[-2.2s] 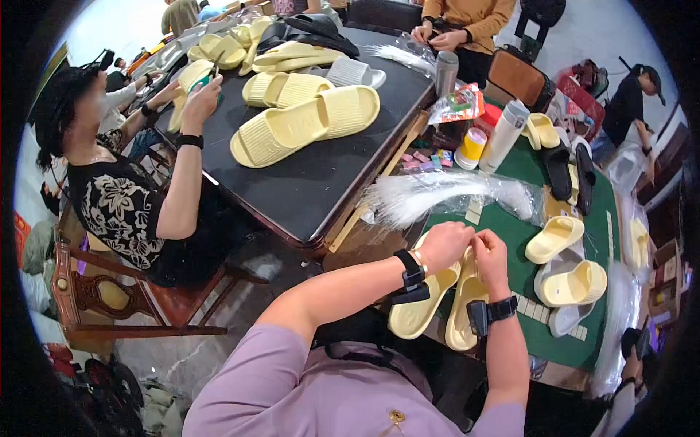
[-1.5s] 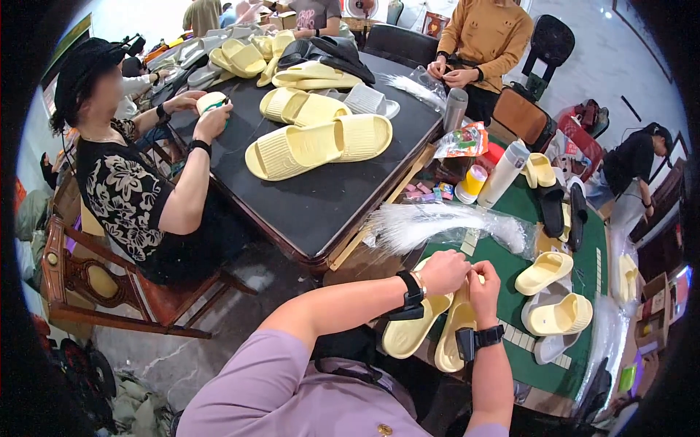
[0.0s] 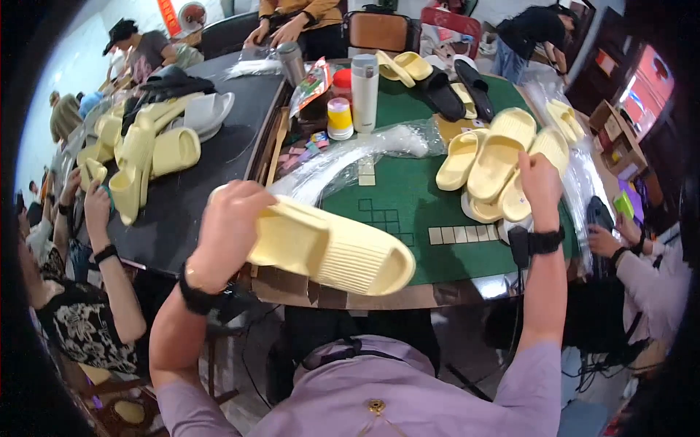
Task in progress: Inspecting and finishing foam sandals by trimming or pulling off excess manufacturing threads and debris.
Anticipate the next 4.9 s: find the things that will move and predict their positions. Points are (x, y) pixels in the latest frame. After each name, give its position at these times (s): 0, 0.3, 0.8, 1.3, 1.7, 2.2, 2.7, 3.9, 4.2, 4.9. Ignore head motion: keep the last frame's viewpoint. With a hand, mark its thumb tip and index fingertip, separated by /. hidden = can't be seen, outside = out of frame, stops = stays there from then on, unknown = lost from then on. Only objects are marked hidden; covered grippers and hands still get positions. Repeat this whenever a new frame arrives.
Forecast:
yellow foam sandal: (536, 169) (538, 202) stops
yellow foam sandal: (273, 232) (310, 234) (289, 249) (349, 247) stops
yellow foam sandal: (345, 255) (388, 247) (411, 271) (404, 263) (401, 259) (405, 256) (405, 257) (404, 259) (401, 261) (399, 253)
thin clear plastic tie: hidden hidden hidden hidden hidden hidden hidden (198, 221) (219, 235) (301, 280)
left hand: (253, 210)/(268, 201) (308, 219)/(321, 213) (310, 251)/(313, 250) (329, 241)/(326, 221) (299, 214)/(292, 212) (296, 203)/(299, 204) (297, 210)/(299, 208) (183, 231)/(192, 245) (115, 268)/(127, 289) (268, 284)/(272, 299)
right hand: (520, 153)/(527, 166) (430, 254)/(429, 235) (442, 223)/(429, 219) (412, 223)/(413, 205) (411, 219)/(410, 210) (418, 218)/(415, 214) (417, 218)/(417, 215) (415, 221)/(414, 216) (410, 222)/(409, 217) (351, 285)/(335, 258)

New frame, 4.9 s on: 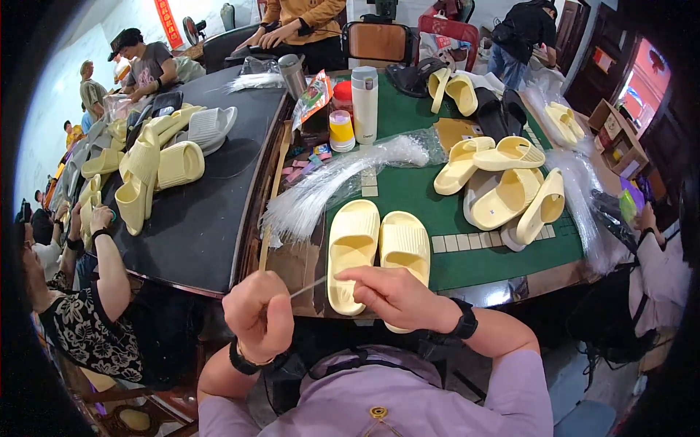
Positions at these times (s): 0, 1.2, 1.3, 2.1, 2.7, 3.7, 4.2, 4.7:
yellow foam sandal: (353, 251) (353, 251) (353, 251) (353, 251) (353, 251) (353, 251) (354, 270) (354, 273)
yellow foam sandal: (405, 257) (405, 257) (405, 257) (405, 257) (405, 257) (405, 257) (408, 273) (404, 272)
thin clear plastic tie: (310, 286) (367, 298) (366, 300) (361, 339) (365, 253) (387, 216) (381, 212) (382, 214)
left hand: (278, 290)/(281, 305) (354, 282)/(361, 286) (355, 283)/(361, 289) (346, 318)/(340, 329) (349, 231)/(341, 241) (334, 202)/(329, 203) (362, 212)/(359, 214) (373, 218)/(371, 214)
right hand: (358, 291)/(342, 265) (374, 299)/(382, 301) (372, 304)/(381, 306) (375, 348)/(389, 353) (383, 272)/(391, 281) (432, 216)/(435, 209) (404, 209)/(401, 203) (390, 212)/(390, 213)

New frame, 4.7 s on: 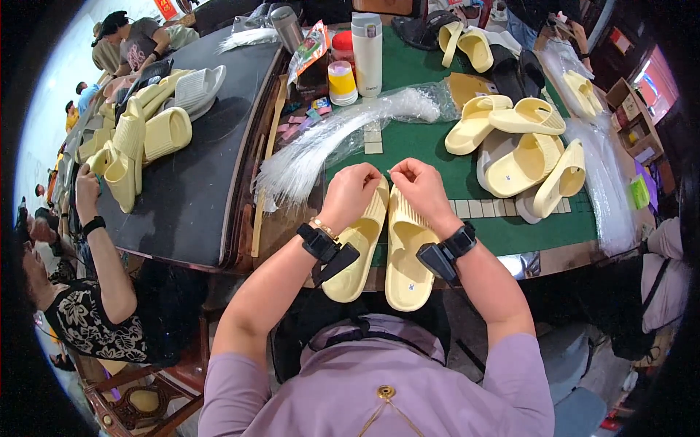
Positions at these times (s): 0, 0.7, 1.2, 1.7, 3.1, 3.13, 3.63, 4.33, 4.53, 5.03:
yellow foam sandal: (355, 240) (351, 243) (355, 253) (356, 254) (360, 238) (357, 237) (528, 114) (634, 211) stops
yellow foam sandal: (410, 246) (404, 246) (409, 255) (406, 251) (416, 222) (412, 219) (557, 147) (644, 183) stops
yellow foam sandal: (121, 178) (121, 178) (121, 178) (121, 178) (129, 159) (126, 158) (294, 166) (331, 219) (330, 212) (348, 235)
yellow foam sandal: (129, 134) (129, 134) (129, 134) (129, 134) (141, 114) (140, 112) (361, 141) (404, 208) (436, 199) (412, 233)
left hand: (376, 180)/(374, 175) (375, 181)/(373, 177) (385, 187)/(383, 188) (384, 183)/(382, 183) (140, 180)/(138, 178) (140, 180)/(138, 179) (277, 215)/(271, 210) (355, 251)/(356, 245) (342, 257)/(341, 253) (344, 235)/(353, 215)
right hand: (395, 174)/(395, 174) (388, 178)/(387, 175) (396, 186)/(399, 186) (398, 185)/(400, 184) (387, 227)/(403, 234) (386, 226)/(401, 234) (547, 125)/(552, 137) (456, 187)/(448, 188) (484, 177)/(478, 176) (462, 181)/(461, 168)

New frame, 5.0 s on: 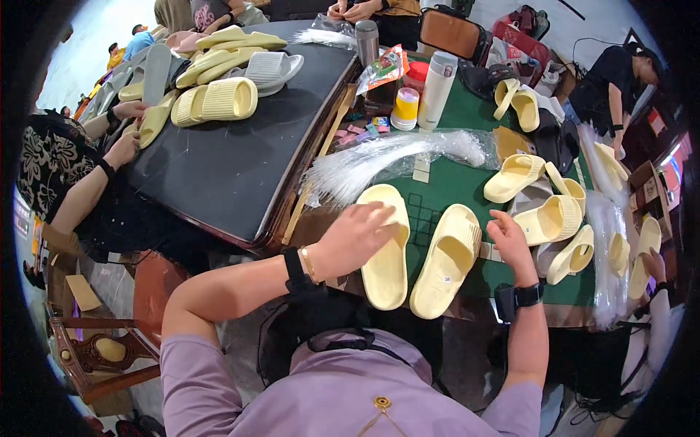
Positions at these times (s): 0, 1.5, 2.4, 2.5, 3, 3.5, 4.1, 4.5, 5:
thin clear plastic tie: hidden hidden hidden (338, 203) (332, 197) (340, 198) (348, 218) (357, 240) (376, 289)
left hand: (380, 246)/(394, 229) (360, 199)/(352, 198) (343, 199)/(337, 200) (321, 196)/(314, 197) (319, 201)/(311, 204) (327, 209)/(317, 214) (205, 238)/(198, 243) (221, 261)/(215, 267) (359, 291)/(339, 291)
right hand: (490, 225)/(491, 214) (467, 247)/(468, 236) (467, 246)/(465, 238) (468, 247)/(466, 239) (465, 210)/(466, 198) (438, 176)/(440, 151) (440, 173)/(442, 148) (451, 164)/(447, 138) (423, 282)/(414, 283)

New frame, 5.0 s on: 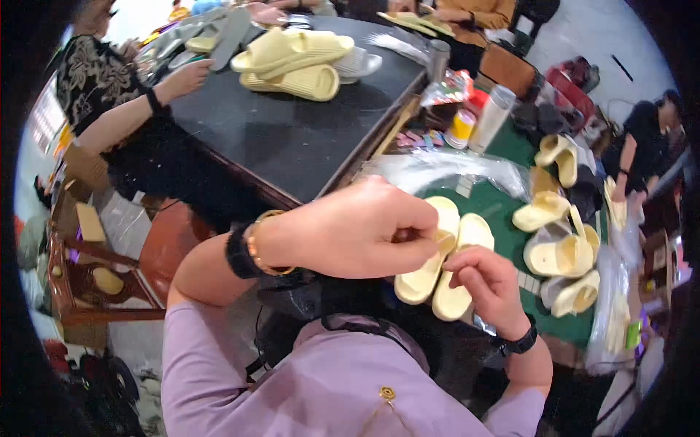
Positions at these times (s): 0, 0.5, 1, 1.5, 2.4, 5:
thin clear plastic tie: (440, 253) (448, 308) (489, 281) (510, 265) (512, 244) (430, 256)
left hand: (426, 253)/(408, 250) (431, 322)/(418, 316) (495, 295)/(485, 267) (476, 261)/(458, 237) (245, 407)/(253, 392) unknown
right hand: (461, 270)/(453, 270) (459, 304)/(452, 293) (541, 285)/(528, 293) (535, 268)/(523, 276) (529, 267)/(517, 273) (459, 273)/(456, 272)

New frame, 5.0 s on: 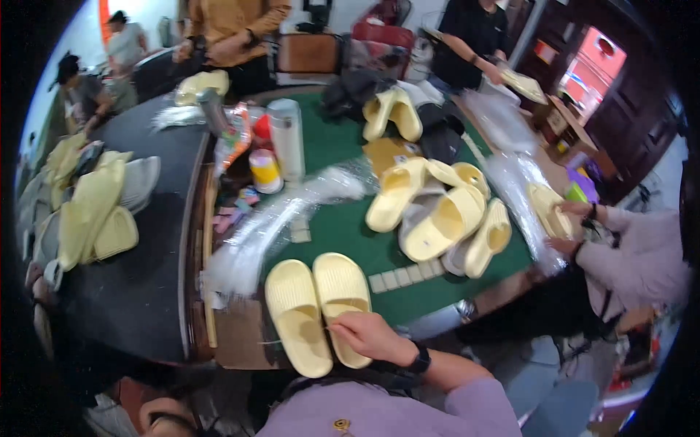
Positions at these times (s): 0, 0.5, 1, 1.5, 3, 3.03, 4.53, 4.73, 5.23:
yellow foam sandal: (297, 317) (297, 317) (297, 317) (297, 317) (297, 317) (297, 317) (301, 331) stops
thin clear plastic tie: (301, 334) (317, 342) (324, 361) (335, 386) (309, 288) (309, 287) (318, 256) (316, 263) (314, 263)
right hand: (336, 330)/(335, 327) (325, 343)/(322, 340) (348, 353)/(348, 349) (359, 391)/(364, 393) (357, 293)/(352, 290) (358, 293)/(352, 290) (336, 325)/(329, 307) (338, 325)/(330, 309) (327, 258)/(323, 250)

